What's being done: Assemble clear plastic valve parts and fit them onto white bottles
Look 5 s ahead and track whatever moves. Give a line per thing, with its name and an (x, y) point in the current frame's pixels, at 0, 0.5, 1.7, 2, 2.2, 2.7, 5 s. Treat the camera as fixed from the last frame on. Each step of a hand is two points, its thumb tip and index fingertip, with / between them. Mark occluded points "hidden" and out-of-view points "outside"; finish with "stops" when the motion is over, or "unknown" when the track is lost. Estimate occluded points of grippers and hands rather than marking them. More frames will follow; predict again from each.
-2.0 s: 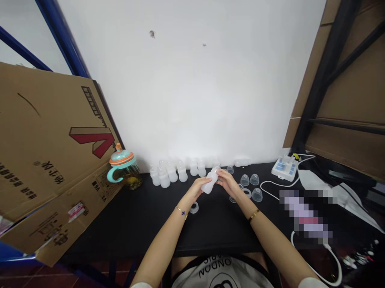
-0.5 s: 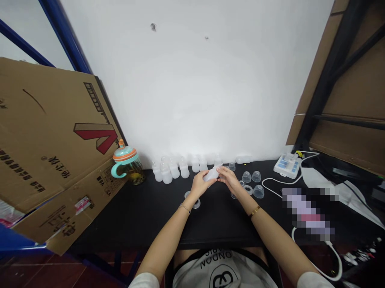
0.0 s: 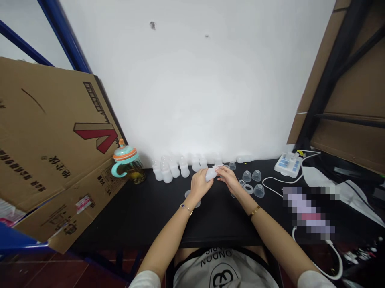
white baby bottle with nipple top: (211, 174) (214, 181) (217, 187) (216, 187) (216, 187) (216, 185) (216, 181)
left hand: (213, 179)/(212, 170) (218, 178)/(222, 180) (225, 192)/(225, 190) (224, 192)/(224, 190) (224, 192)/(223, 189) (223, 191)/(223, 185) (220, 185)/(218, 186)
right hand: (216, 169)/(215, 169) (218, 169)/(213, 168) (212, 178)/(212, 178) (211, 178)/(212, 178) (211, 178)/(212, 178) (211, 178)/(212, 177) (210, 174)/(213, 176)

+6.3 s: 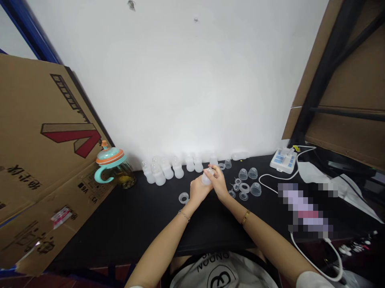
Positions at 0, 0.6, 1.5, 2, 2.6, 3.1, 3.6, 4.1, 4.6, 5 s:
white baby bottle with nipple top: (207, 178) (202, 176) (198, 174) (198, 172) (200, 172) (202, 172) stops
clear plastic dome cap: hidden (220, 175) (223, 163) (223, 162) (224, 163) (224, 165) (223, 165) stops
left hand: (212, 182)/(210, 180) (208, 180)/(205, 180) (204, 175)/(197, 172) (203, 174)/(196, 170) (205, 172)/(198, 169) (207, 174)/(201, 168) (208, 175)/(202, 168) stops
right hand: (205, 171)/(208, 166) (216, 173)/(223, 173) (221, 161)/(224, 158) (221, 162)/(224, 157) (228, 159)/(226, 161) (228, 159)/(228, 163) (225, 161)/(226, 160) (223, 162)/(227, 160) (225, 162)/(227, 159) (224, 161)/(224, 161)

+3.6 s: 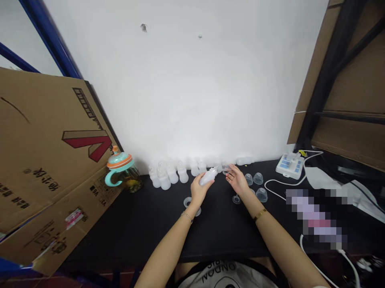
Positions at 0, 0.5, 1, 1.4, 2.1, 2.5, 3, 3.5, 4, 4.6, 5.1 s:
clear plastic dome cap: (227, 170) (227, 170) (226, 170) (225, 170) (222, 171) stops
right hand: (229, 166)/(231, 165) (228, 167)/(231, 164) (229, 166)/(231, 164) (229, 166)/(229, 166) (224, 168)/(224, 165) stops

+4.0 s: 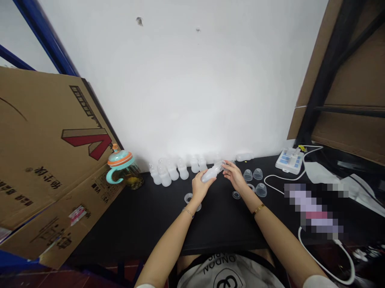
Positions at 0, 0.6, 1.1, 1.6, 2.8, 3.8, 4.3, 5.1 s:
right hand: (223, 165)/(223, 161) (222, 165)/(223, 161) (222, 166)/(223, 162) (222, 166)/(222, 162) (222, 166)/(222, 162) (221, 167)/(221, 162) (221, 166)/(221, 162) (214, 173)/(219, 157)

